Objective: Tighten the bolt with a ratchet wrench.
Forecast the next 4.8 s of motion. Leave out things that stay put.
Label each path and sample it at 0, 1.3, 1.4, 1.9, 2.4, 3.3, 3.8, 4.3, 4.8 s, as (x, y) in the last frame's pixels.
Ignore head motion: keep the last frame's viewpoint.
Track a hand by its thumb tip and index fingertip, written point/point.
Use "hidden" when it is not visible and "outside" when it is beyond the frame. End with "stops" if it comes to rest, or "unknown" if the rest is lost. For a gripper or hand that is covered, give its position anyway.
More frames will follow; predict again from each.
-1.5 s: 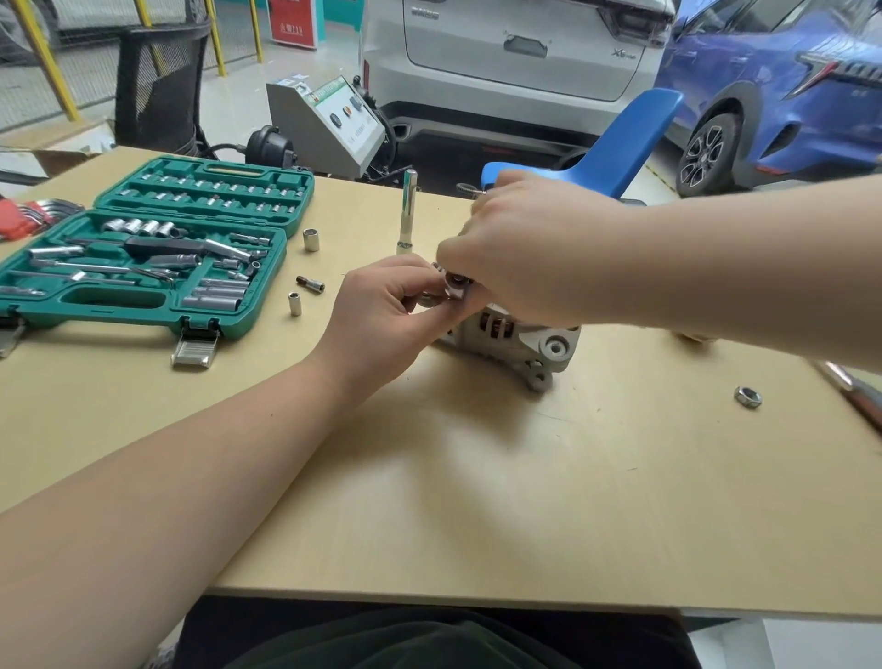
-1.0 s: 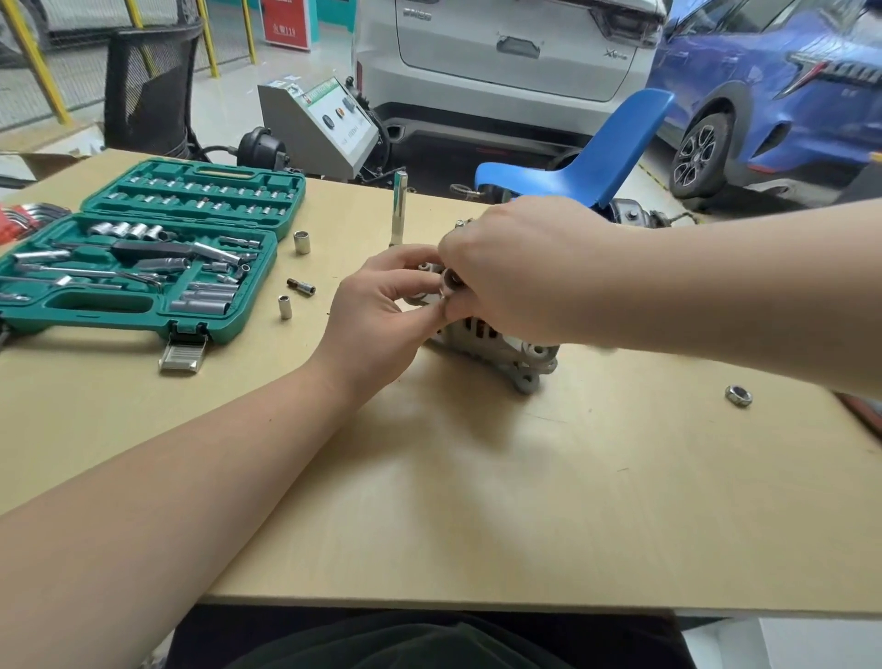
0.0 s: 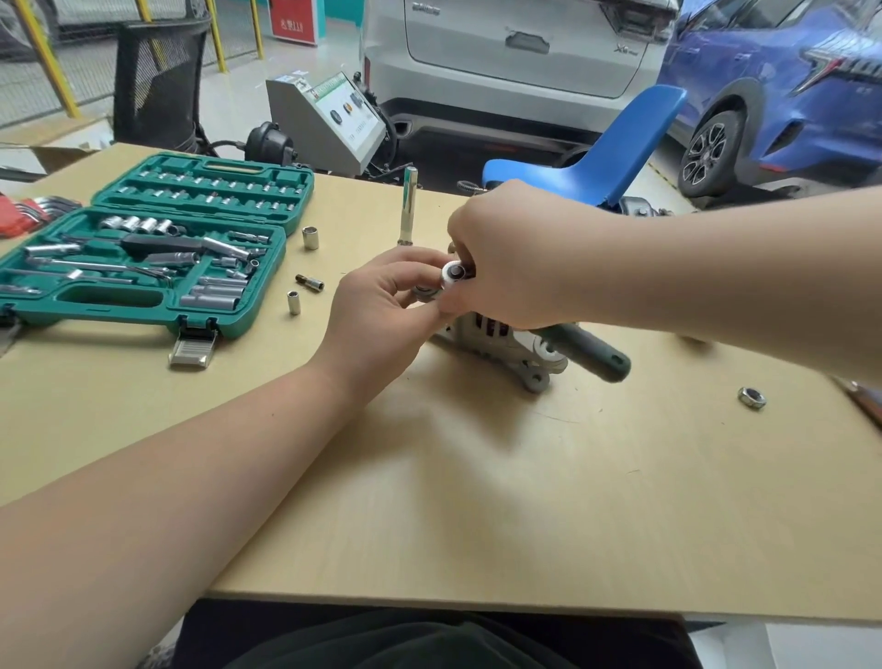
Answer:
small ratchet wrench with dark green handle: (543, 330) (456, 274) (543, 317) (543, 315) (523, 333) (455, 273) (559, 281) (553, 296) (550, 306)
right hand: (445, 297)/(483, 276) (459, 270)/(467, 253) (453, 289)/(490, 269) (446, 289)/(488, 267) (448, 288)/(489, 270) (450, 279)/(480, 255) (448, 282)/(480, 253) (452, 281)/(480, 262) (447, 284)/(475, 269)

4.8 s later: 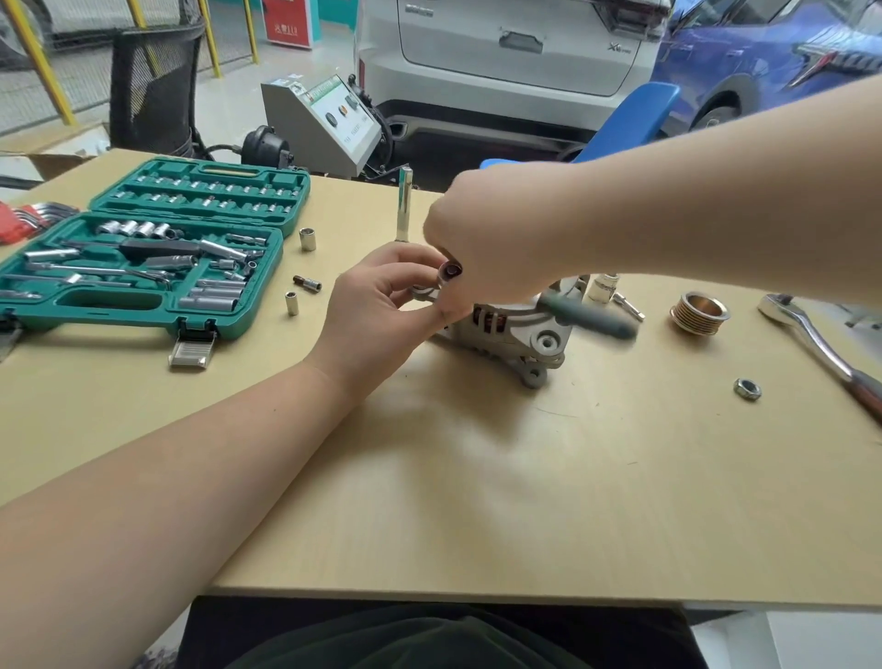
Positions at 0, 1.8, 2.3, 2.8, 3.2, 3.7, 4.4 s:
small ratchet wrench with dark green handle: (544, 301) (454, 269) (539, 312) (519, 333) (536, 315) (537, 316) (449, 286)
right hand: (443, 281)/(471, 265) (445, 283)/(470, 282) (441, 286)/(482, 264) (445, 285)/(489, 270) (441, 286)/(483, 262) (442, 289)/(482, 267) (456, 270)/(458, 258)

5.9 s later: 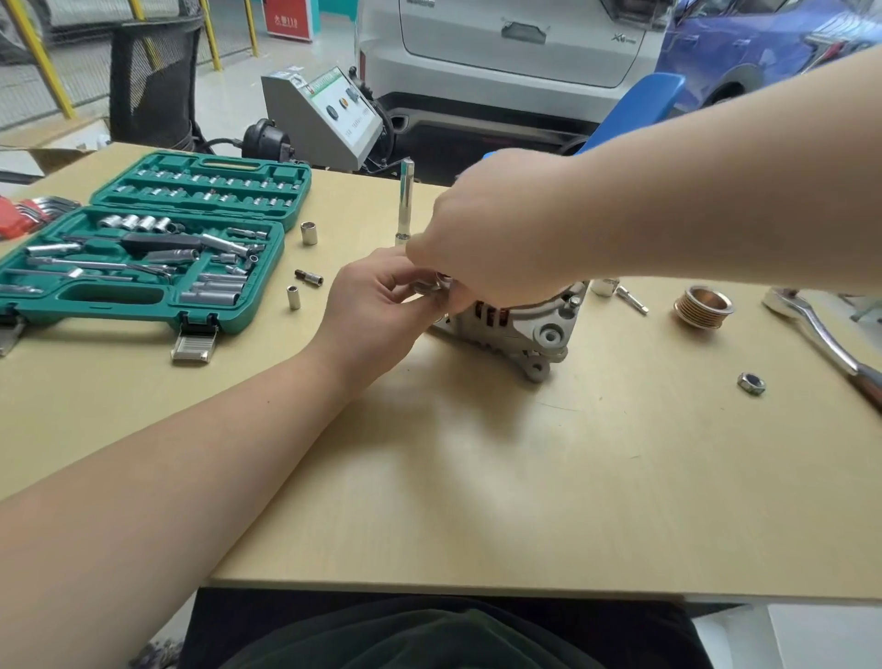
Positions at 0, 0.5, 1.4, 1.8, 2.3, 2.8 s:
small ratchet wrench with dark green handle: (444, 283) (573, 346) (498, 408) (450, 359) (517, 228) (514, 226)
silver alternator: (503, 309) (521, 293) (528, 274) stops
left hand: (457, 294)/(459, 281) (494, 304)/(483, 308) (496, 323)/(497, 325) (514, 326)/(506, 309) stops
right hand: (456, 269)/(461, 257) (466, 304)/(504, 277) (551, 328)/(513, 341) (520, 320)/(520, 317) (497, 293)/(545, 297) (485, 286)/(531, 305)

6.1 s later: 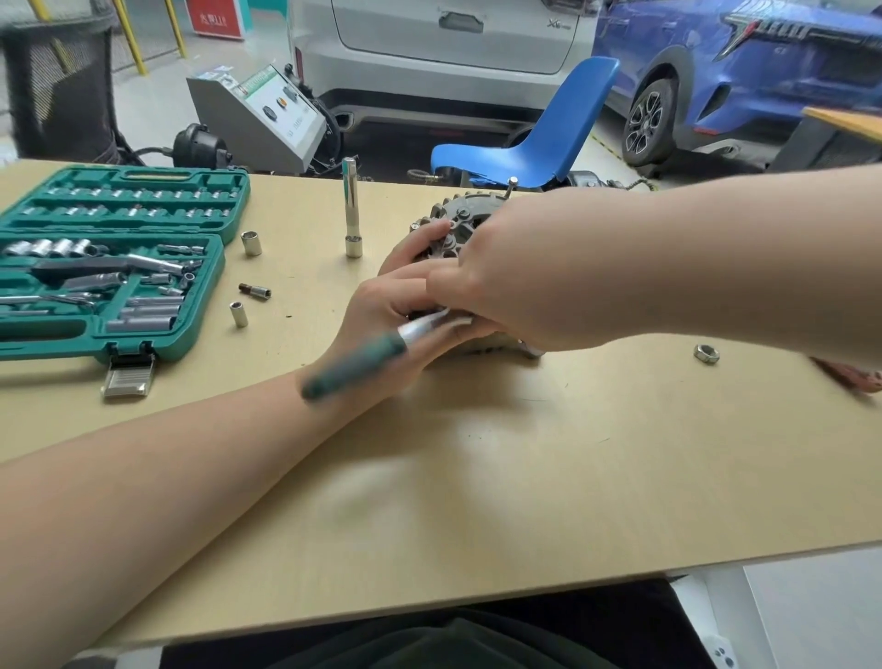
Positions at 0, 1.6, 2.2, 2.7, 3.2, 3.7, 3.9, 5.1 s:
small ratchet wrench with dark green handle: hidden (412, 371) (389, 263) (386, 322) (387, 351) (434, 226) (383, 295) hidden

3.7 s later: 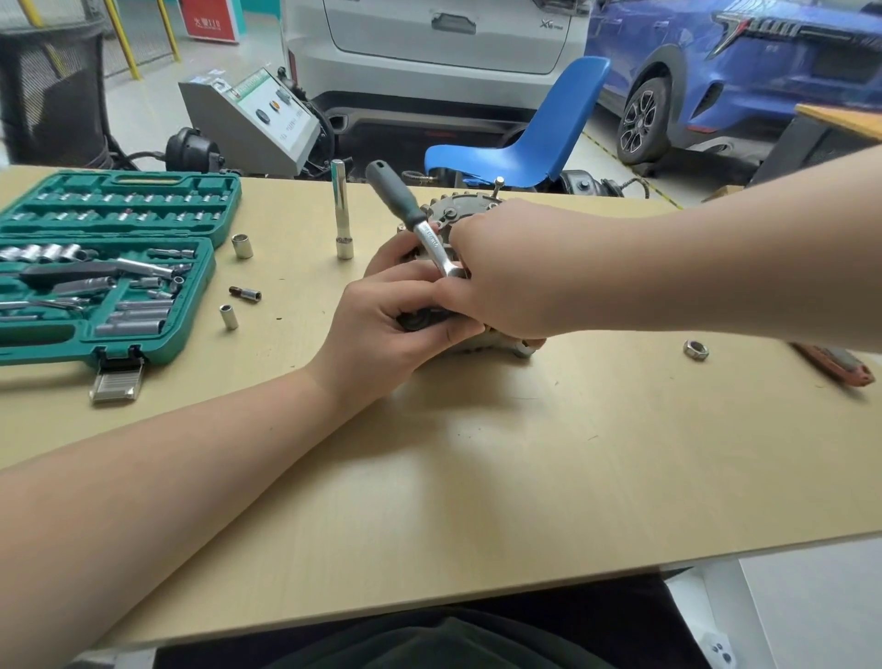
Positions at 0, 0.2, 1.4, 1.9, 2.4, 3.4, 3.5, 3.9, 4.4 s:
small ratchet wrench with dark green handle: (419, 226) (369, 296) hidden (368, 286) (373, 267) (366, 290) (391, 354) (370, 313) (412, 378)
right hand: (449, 271)/(472, 276) (455, 308)/(452, 281) unknown

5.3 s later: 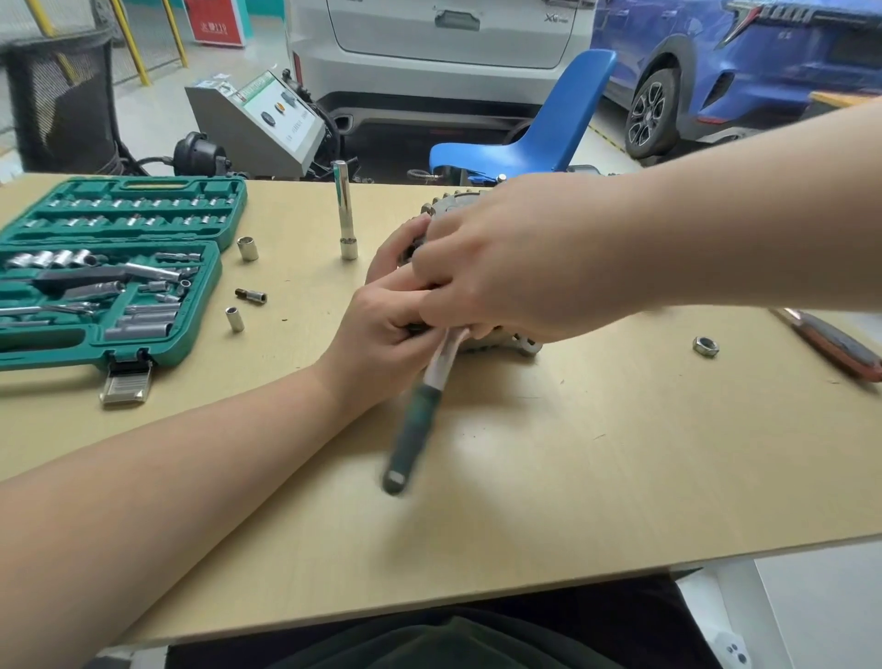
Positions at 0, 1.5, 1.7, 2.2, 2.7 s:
small ratchet wrench with dark green handle: (431, 388) (412, 383) (376, 271) (384, 254) (398, 239)
left hand: (464, 310)/(472, 314) (460, 317)/(459, 329) (465, 311)/(455, 330) (465, 316)/(463, 322) (466, 316)/(470, 316)
right hand: (449, 304)/(429, 302) (462, 317)/(443, 307) (443, 291)/(448, 275) (444, 288)/(469, 285) (441, 279)/(483, 285)

